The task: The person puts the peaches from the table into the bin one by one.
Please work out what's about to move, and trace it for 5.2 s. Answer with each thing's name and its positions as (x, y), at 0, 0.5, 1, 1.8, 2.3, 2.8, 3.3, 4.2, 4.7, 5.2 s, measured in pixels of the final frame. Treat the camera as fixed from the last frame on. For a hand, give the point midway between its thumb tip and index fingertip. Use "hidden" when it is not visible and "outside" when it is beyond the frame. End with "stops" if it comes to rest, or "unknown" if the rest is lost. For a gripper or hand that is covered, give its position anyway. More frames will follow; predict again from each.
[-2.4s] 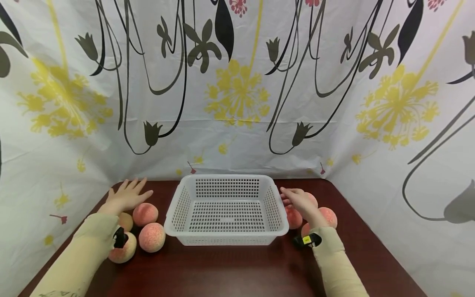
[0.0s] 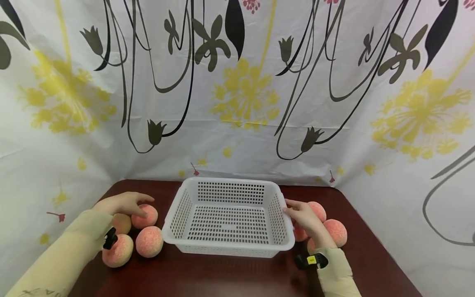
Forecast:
pink peach: (145, 217) (145, 216) (147, 216) (147, 216) (148, 212) (141, 204) (142, 193) (163, 187) (177, 182) (194, 181)
left hand: (155, 209) (155, 213) (143, 215) (149, 217) (150, 210) (152, 204) (153, 186) (172, 185) (187, 181) (203, 180)

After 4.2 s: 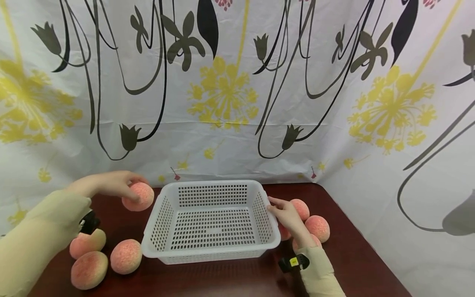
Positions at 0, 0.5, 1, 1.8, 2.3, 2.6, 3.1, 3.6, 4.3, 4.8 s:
pink peach: (139, 196) (154, 189) (172, 188) (204, 192) (221, 196) (231, 200) (241, 204) (245, 205) stops
left hand: (149, 193) (165, 188) (183, 185) (213, 189) (230, 194) (241, 198) (250, 204) (253, 204) stops

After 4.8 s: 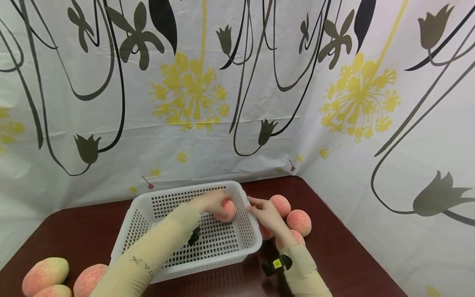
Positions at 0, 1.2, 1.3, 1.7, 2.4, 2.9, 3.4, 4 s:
left hand: (233, 207) (231, 194) (224, 187) (158, 169) (55, 238) (58, 257) unknown

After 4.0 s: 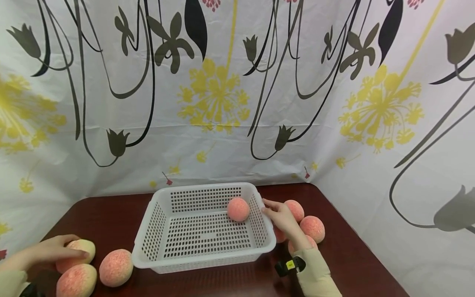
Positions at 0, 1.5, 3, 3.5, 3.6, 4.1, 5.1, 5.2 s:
pink and yellow peach: (76, 254) (78, 227) (126, 207) (154, 200) (159, 200) (175, 205) (203, 206) (205, 206)
left hand: (87, 247) (92, 221) (139, 201) (167, 196) (171, 196) (186, 200) (215, 200) (217, 201)

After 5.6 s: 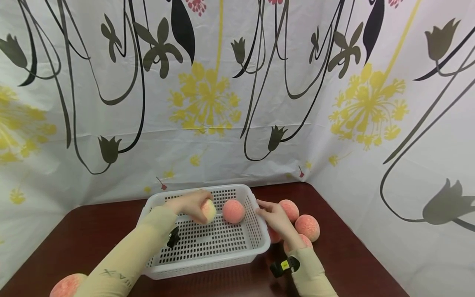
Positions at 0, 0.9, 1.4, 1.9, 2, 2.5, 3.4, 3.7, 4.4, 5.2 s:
pink and yellow peach: (204, 211) (210, 216) stops
left hand: (213, 212) (218, 215) (221, 213) (222, 213) (222, 213) (223, 211) (142, 210) (105, 251) (85, 286) (84, 287)

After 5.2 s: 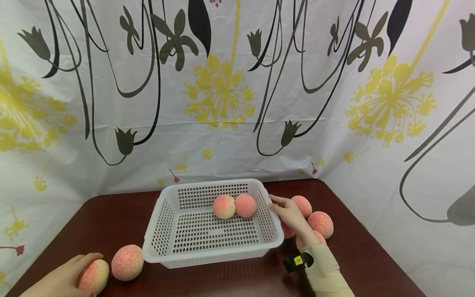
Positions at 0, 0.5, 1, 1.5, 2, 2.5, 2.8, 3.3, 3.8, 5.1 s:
pink and yellow peach: (92, 277) (84, 276) (76, 263) (83, 249) (98, 236) (121, 213) (142, 201) (169, 195) (192, 200) (202, 207)
left hand: (104, 273) (95, 271) (89, 259) (95, 246) (111, 234) (133, 211) (153, 201) (179, 196) (200, 200) (210, 206)

